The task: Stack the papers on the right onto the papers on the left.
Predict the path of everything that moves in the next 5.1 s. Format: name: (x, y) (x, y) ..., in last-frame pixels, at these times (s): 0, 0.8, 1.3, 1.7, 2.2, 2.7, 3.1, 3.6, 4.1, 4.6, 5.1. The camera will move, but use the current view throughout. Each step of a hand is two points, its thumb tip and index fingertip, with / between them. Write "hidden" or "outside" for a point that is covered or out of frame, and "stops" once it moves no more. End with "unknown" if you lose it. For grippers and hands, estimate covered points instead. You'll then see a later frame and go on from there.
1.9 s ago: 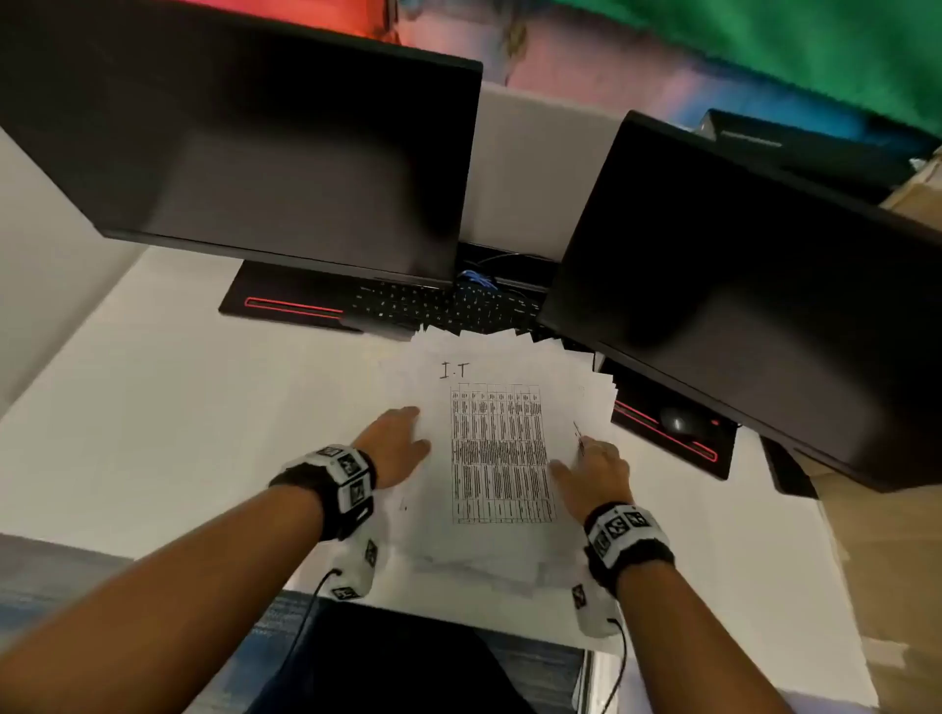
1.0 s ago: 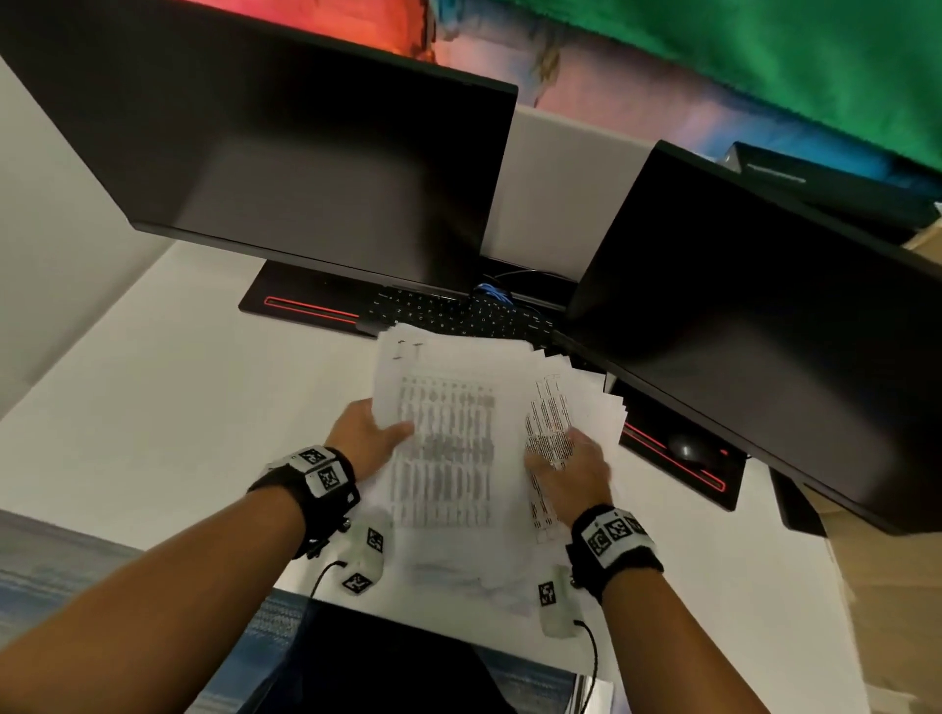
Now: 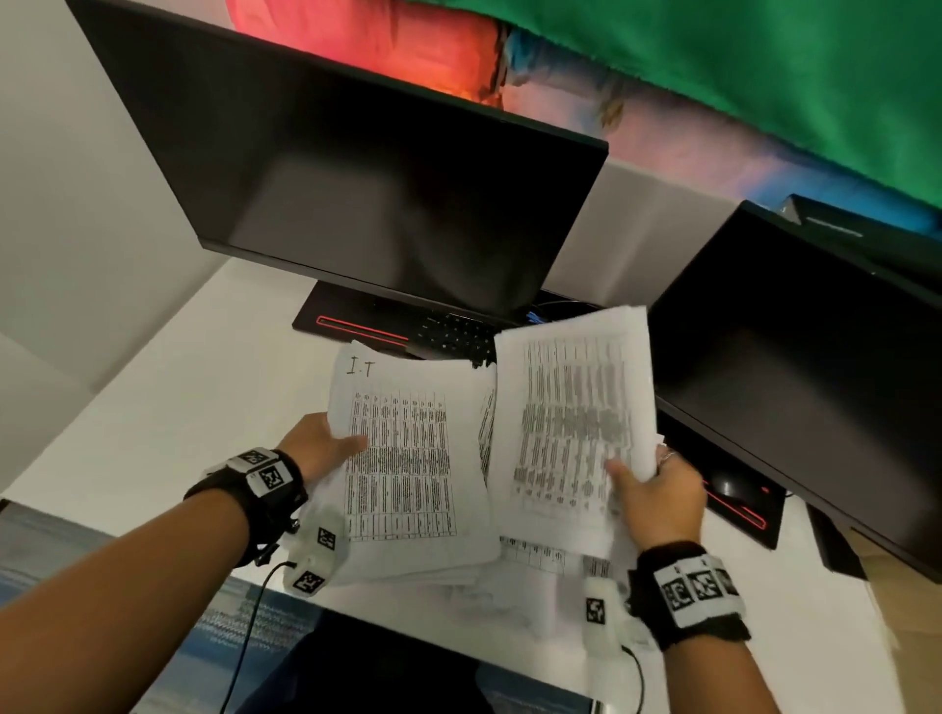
stack of printed papers: (409, 459) (416, 469) (390, 460) (383, 459) (414, 458) (406, 474) (405, 471) (406, 476) (399, 471) (394, 468) (390, 469)
fanned pile of printed papers: (571, 434) (567, 478) (547, 471) (538, 442) (596, 465) (564, 480) (564, 480) (565, 477) (557, 474) (548, 488) (536, 486)
left hand: (369, 435)/(360, 435) (361, 442)/(358, 433) (335, 435)/(333, 427) (329, 435)/(328, 426) (317, 373)/(348, 425) (347, 447)/(346, 432) (347, 444)/(343, 427) (347, 446)/(342, 425) (339, 444)/(336, 425) (335, 442)/(331, 422) (330, 442)/(326, 421)
right hand: (609, 461)/(619, 458) (523, 502)/(620, 502) (550, 516)/(638, 487) (567, 465)/(594, 453) (490, 453)/(531, 431) (539, 494)/(597, 485) (524, 512)/(578, 504) (508, 513)/(553, 492) (526, 494)/(537, 504) (528, 505)/(616, 510) (528, 505)/(595, 500)

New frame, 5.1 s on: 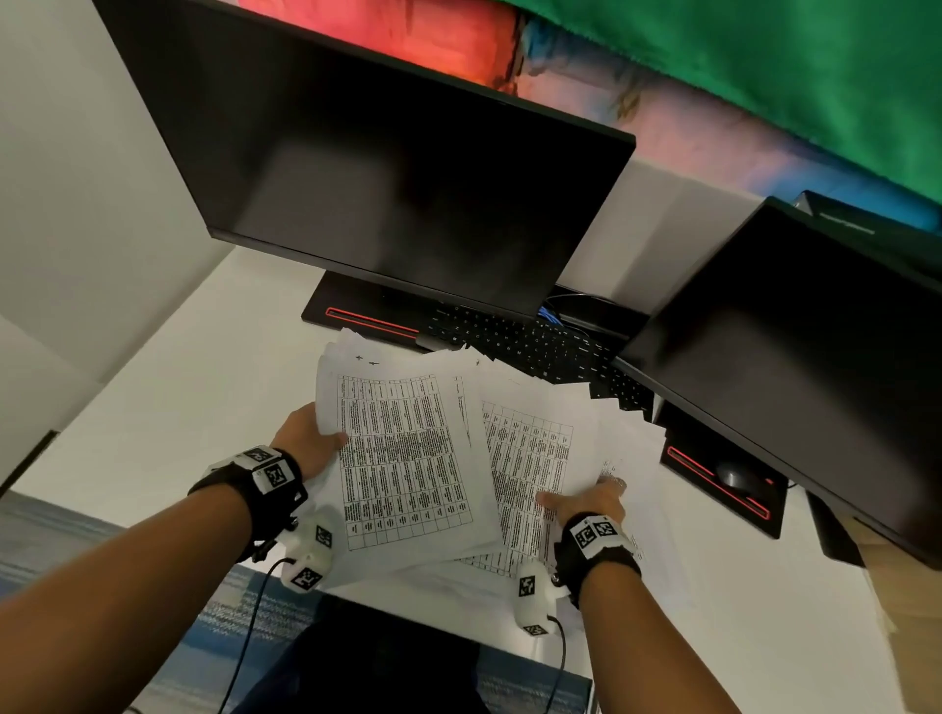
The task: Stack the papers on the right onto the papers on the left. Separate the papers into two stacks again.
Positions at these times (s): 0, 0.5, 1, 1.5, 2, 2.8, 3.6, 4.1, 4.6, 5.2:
stack of printed papers: (405, 461) (389, 456) (354, 514) (395, 452) (373, 301) (373, 384) (383, 456) (393, 453) stops
fanned pile of printed papers: (556, 478) (566, 416) (462, 361) (459, 481) (459, 481) (459, 481) (552, 391) (574, 475) (551, 491) (566, 406)
left hand: (345, 434)/(340, 414) (332, 430)/(331, 412) (335, 412)/(341, 425) (341, 433)/(326, 411) (283, 303)/(270, 289) (315, 366)/(302, 384) (336, 438)/(321, 449) (341, 434)/(328, 431) (334, 437)/(323, 429) (331, 439)/(319, 427)
right hand: (540, 496)/(605, 491) (640, 395)/(654, 390) (573, 364)/(582, 346) (454, 451)/(491, 427) (441, 334)/(463, 305) (553, 505)/(647, 514) (574, 411)/(590, 393) (481, 445)/(517, 429) (540, 496)/(606, 485) (589, 408)/(608, 392)

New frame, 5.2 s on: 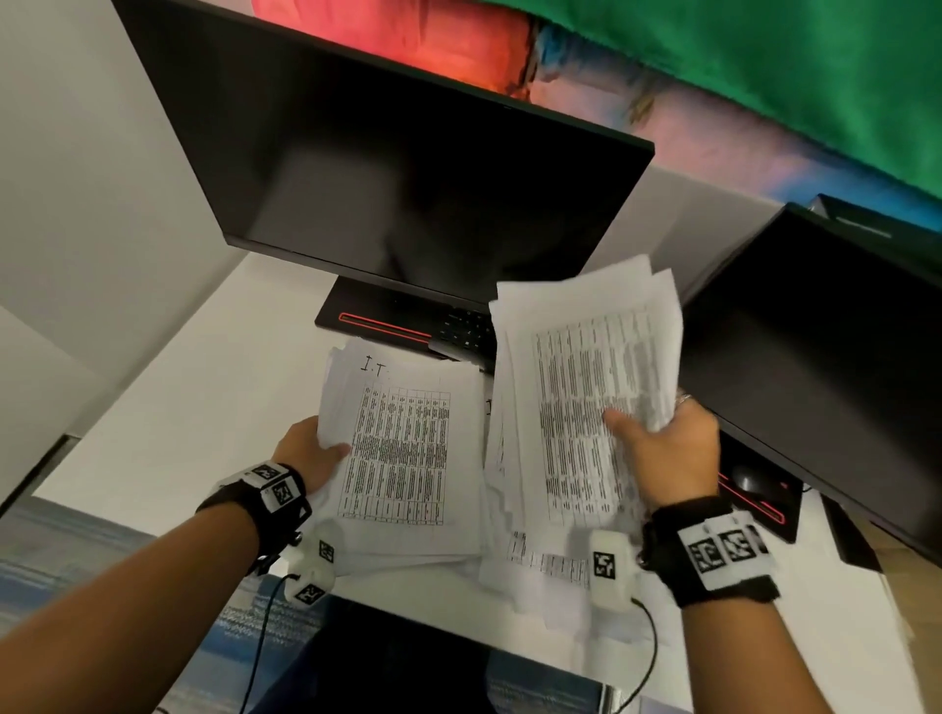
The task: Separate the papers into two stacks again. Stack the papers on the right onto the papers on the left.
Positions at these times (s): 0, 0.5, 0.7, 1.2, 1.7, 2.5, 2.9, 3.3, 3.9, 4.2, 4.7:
stack of printed papers: (403, 453) (416, 449) (408, 446) (406, 446) (402, 446) (394, 412) (406, 320) (395, 373) (396, 473) (388, 469) (384, 470)
fanned pile of printed papers: (584, 412) (587, 479) (587, 479) (566, 495) (614, 396) (583, 470) (583, 470) (583, 470) (563, 475) (571, 485) (552, 485)
left hand: (346, 444)/(334, 432) (335, 411)/(336, 433) (353, 437)/(344, 444) (346, 442)/(338, 443) (344, 442)/(335, 437) (329, 418)/(321, 404) (314, 336)/(300, 306) (343, 373)/(330, 380) (356, 443)/(339, 455) (346, 442)/(327, 460) (343, 443)/(324, 457)
right hand: (607, 414)/(626, 397) (485, 429)/(519, 423) (463, 455)/(488, 443) (578, 506)/(630, 504) (644, 412)/(667, 396) (457, 451)/(504, 417) (457, 342)/(474, 320) (449, 404)/(484, 374) (556, 493)/(614, 499) (613, 512)/(638, 500) (573, 500)/(628, 495)

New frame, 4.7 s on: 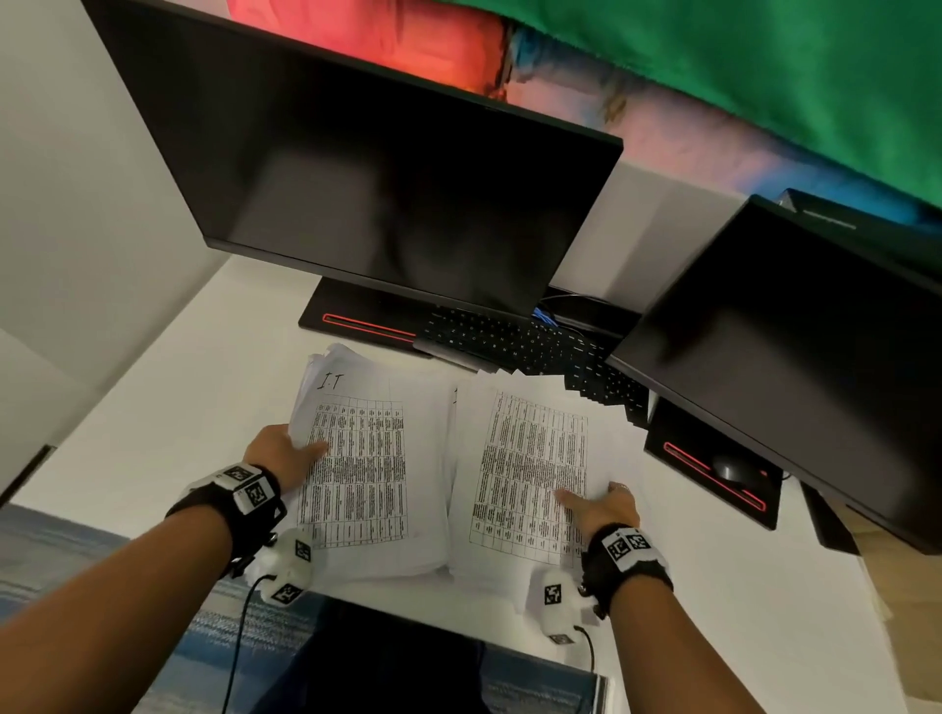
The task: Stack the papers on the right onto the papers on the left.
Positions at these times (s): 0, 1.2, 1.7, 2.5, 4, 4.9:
stack of printed papers: (369, 468) (376, 456) (373, 457) (374, 457) (376, 361) (378, 376)
fanned pile of printed papers: (537, 478) (559, 469) (539, 473) (526, 470) (555, 449) (555, 449)
left hand: (328, 442)/(308, 457) (318, 440)/(309, 445) (319, 439)/(300, 438) (318, 439)/(300, 437) (288, 373)/(278, 354) (320, 381)/(318, 371)
right hand: (558, 493)/(612, 487) (476, 470)/(514, 446) (544, 489)/(603, 501) (544, 482)/(590, 472) (435, 393)/(459, 378) (457, 418)/(497, 384)

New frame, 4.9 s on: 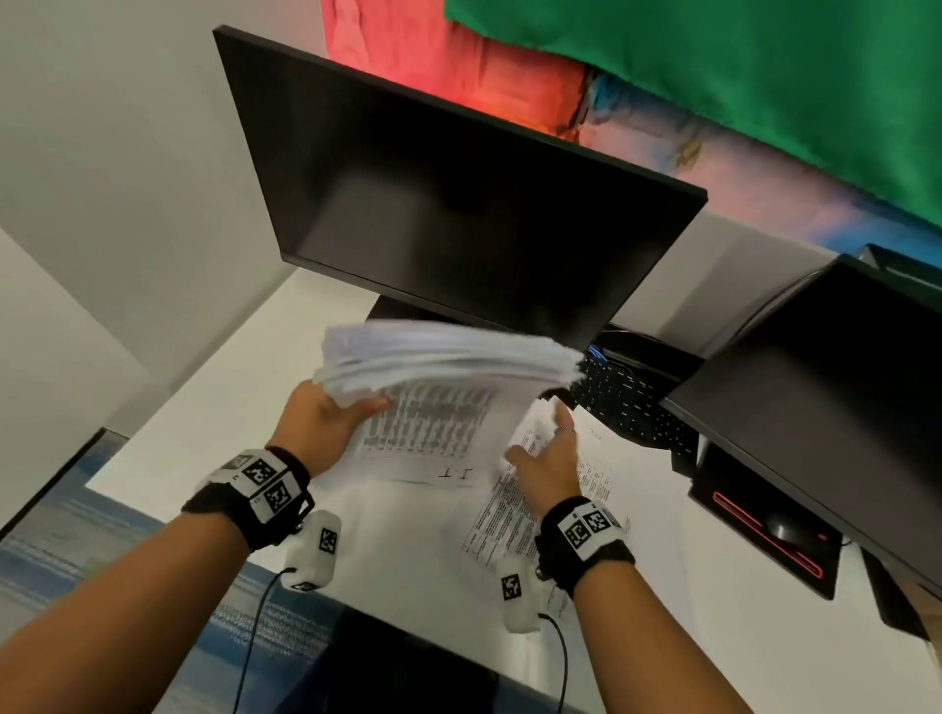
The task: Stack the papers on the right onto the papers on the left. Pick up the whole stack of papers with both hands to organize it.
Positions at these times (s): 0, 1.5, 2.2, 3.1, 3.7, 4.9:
stack of printed papers: (437, 400) (413, 483) (517, 513) (512, 509) (516, 516) (580, 457)
fanned pile of printed papers: (603, 493) (577, 501) hidden hidden hidden hidden
left hand: (381, 400)/(381, 390) (373, 458)/(348, 470) (437, 442)/(429, 452) (464, 415)/(438, 416) (492, 478)/(462, 462) (522, 385)/(499, 359)
right hand: (506, 447)/(546, 416) (608, 499)/(629, 492) (565, 498)/(610, 493) (589, 493)/(627, 484) (548, 508)/(587, 499) (650, 453)/(685, 424)

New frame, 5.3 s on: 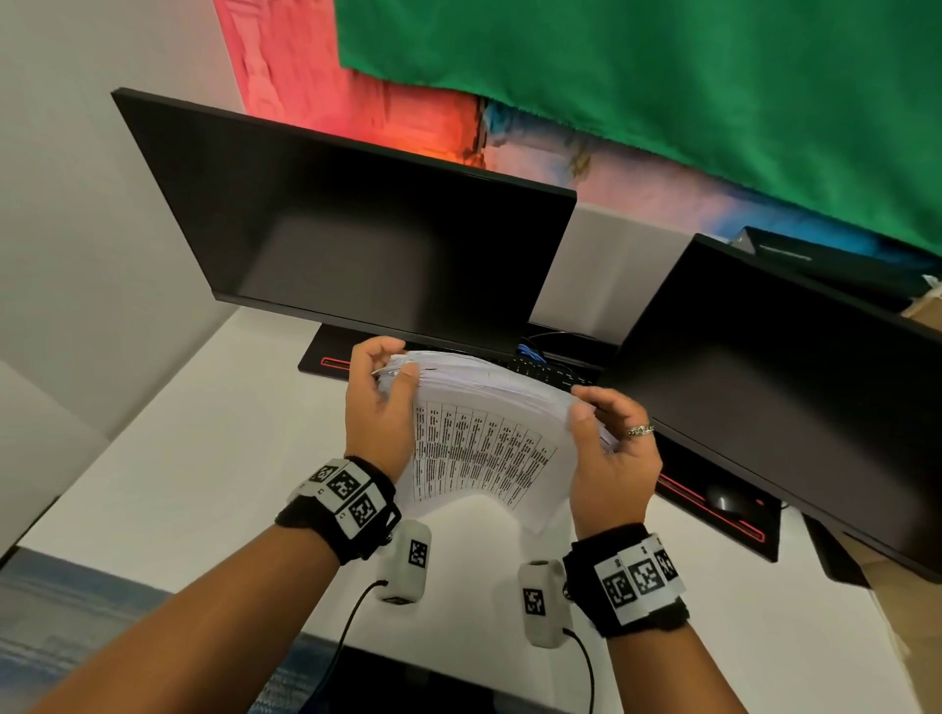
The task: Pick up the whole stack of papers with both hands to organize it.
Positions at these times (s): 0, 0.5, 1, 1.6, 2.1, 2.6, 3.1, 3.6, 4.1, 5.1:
stack of printed papers: (486, 434) (488, 438) (489, 432) (487, 426) (494, 435) (492, 444) (490, 439) (495, 432) (501, 443) (495, 406)
left hand: (412, 365)/(403, 348) (416, 348)/(421, 349) (428, 342)/(430, 339) (430, 334)/(429, 330) (448, 401)/(442, 375) (437, 364)/(442, 359) (429, 354)/(429, 354) (439, 399)/(433, 380) (436, 381)/(428, 366) (475, 372)/(471, 372)
right hand: (576, 410)/(585, 393) (591, 417)/(589, 412) (592, 410)/(600, 402) (573, 406)/(598, 395) (551, 439)/(571, 415) (536, 461)/(553, 437) (537, 457)/(555, 433) (560, 434)/(576, 413) (587, 419)/(598, 413) (520, 357)/(550, 323)

